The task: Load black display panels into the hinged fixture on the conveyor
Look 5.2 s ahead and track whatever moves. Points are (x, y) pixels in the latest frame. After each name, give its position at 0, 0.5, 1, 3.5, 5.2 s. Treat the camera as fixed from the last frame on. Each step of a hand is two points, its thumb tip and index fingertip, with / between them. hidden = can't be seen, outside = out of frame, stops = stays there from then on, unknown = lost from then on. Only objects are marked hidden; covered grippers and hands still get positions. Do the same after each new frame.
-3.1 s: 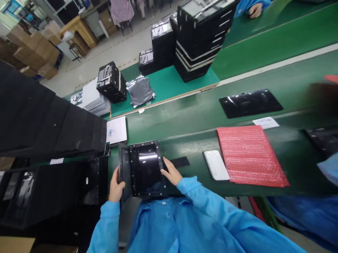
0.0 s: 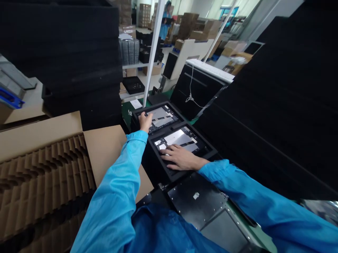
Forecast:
black display panel: hidden (162, 117) (160, 116) outside outside
black display panel: (178, 143) (177, 142) (177, 141) outside (55, 223)
right hand: (167, 165)/(160, 158) (169, 164)/(160, 158) (167, 163)/(165, 160) outside outside/(55, 243)

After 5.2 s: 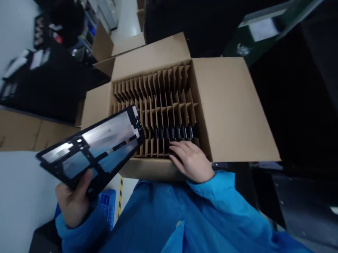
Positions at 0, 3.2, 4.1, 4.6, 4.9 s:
left hand: (90, 171)/(86, 166) outside outside outside outside

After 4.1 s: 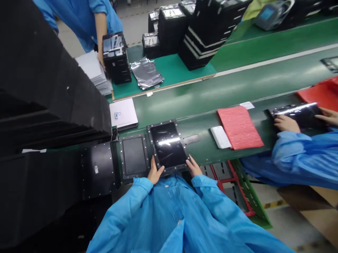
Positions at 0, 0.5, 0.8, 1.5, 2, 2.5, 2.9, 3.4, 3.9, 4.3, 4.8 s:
black hinged fixture: (154, 150) (154, 150) (154, 150) (154, 150) (156, 151) (156, 152) (164, 155) (168, 148) (173, 140) stops
black hinged fixture: (98, 169) (98, 169) (98, 169) (98, 169) (98, 169) (98, 169) (98, 169) (98, 169) (102, 171) (112, 172) (162, 148)
left hand: (163, 167)/(154, 156) (150, 130)/(145, 126) (152, 131)/(146, 128) (175, 173)/(175, 165) (138, 170)/(132, 160) (135, 161)/(129, 155) (185, 169)/(180, 162) (181, 168)/(175, 157) (94, 163)/(90, 159) (101, 179)/(95, 179) (146, 147)/(143, 145)
right hand: (185, 160)/(184, 154) (172, 125)/(170, 120) (172, 123)/(169, 122) (163, 132)/(158, 133) (171, 160)/(165, 153) (179, 173)/(171, 166) (178, 150)/(170, 152) (193, 139)/(187, 142) (152, 156)/(151, 156) (119, 169)/(120, 166) (177, 151)/(174, 146)

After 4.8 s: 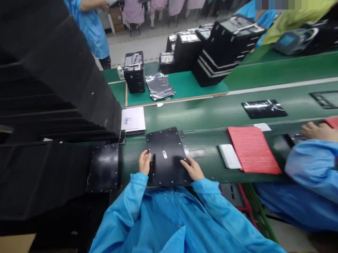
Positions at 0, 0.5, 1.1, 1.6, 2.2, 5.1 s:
black hinged fixture: (166, 157) (169, 155) (172, 155) (168, 157) (174, 159) (157, 159)
black display panel: (264, 108) (264, 108) (264, 108) (264, 108) (264, 108) (225, 111)
left hand: (150, 153)/(147, 151) (189, 166)/(179, 152) (193, 174)/(179, 151) (160, 164)/(155, 153) (162, 161)/(155, 151) (179, 192)/(175, 186)
right hand: (180, 161)/(178, 157) (196, 153)/(196, 148) (193, 156)/(187, 150) (185, 163)/(184, 150) (184, 151)/(185, 152) (224, 115)/(223, 115)

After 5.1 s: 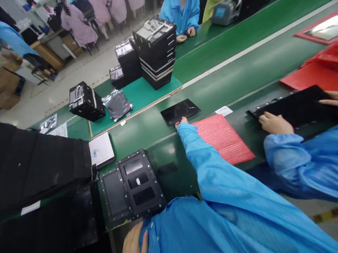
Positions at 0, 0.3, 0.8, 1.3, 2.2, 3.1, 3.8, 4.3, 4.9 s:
black hinged fixture: (131, 188) (131, 188) (131, 188) (131, 188) (131, 188) (131, 188) (137, 183) (133, 192) (140, 182)
black display panel: (181, 112) (174, 113) (153, 175) (151, 169) (140, 180) (141, 184) (140, 182) (140, 182) hidden
left hand: (143, 231)/(143, 221) (144, 227)/(144, 218) (125, 231)/(128, 221) (111, 243)/(115, 232) (118, 162)/(117, 158) (150, 214)/(152, 208) (114, 201)/(109, 194) (113, 217)/(115, 206) (159, 207)/(153, 190)
right hand: (181, 116)/(180, 117) (174, 118)/(177, 118) (155, 181)/(154, 172) (151, 181)/(152, 172) (140, 154)/(140, 147) (135, 162)/(130, 162) (138, 201)/(138, 197) (124, 210)/(126, 199) (148, 178)/(149, 177)

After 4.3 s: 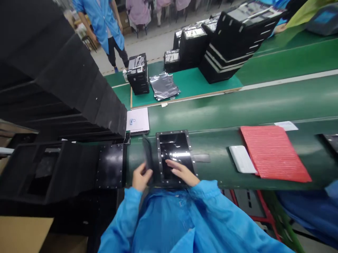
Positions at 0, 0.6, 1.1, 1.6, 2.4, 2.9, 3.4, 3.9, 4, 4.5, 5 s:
black hinged fixture: (168, 160) (175, 155) (177, 156) (177, 156) hidden hidden hidden hidden hidden hidden hidden
black hinged fixture: (111, 166) (111, 166) (112, 163) (121, 168) (178, 154) (179, 154) (181, 151) (182, 155) (182, 156) (180, 158) (150, 162)
black display panel: hidden hidden hidden hidden hidden hidden hidden (176, 155) (176, 155) (179, 157) (151, 162)
small flat black pry tool: (201, 158) (201, 158) (201, 158) (201, 158) (201, 158) (201, 165) (197, 155) (205, 153) (205, 153) (205, 153) hidden
left hand: (153, 169)/(152, 164) (195, 180)/(192, 165) (114, 159)/(112, 155) unknown
right hand: (170, 166)/(165, 161) (196, 152)/(190, 153) (167, 156)/(166, 156) (129, 166)/(131, 165) (196, 158)/(200, 148) (199, 167)/(199, 158) (201, 158)/(195, 153) (192, 162)/(192, 150) (190, 163)/(192, 150) (194, 153)/(185, 151) (151, 163)/(155, 160)

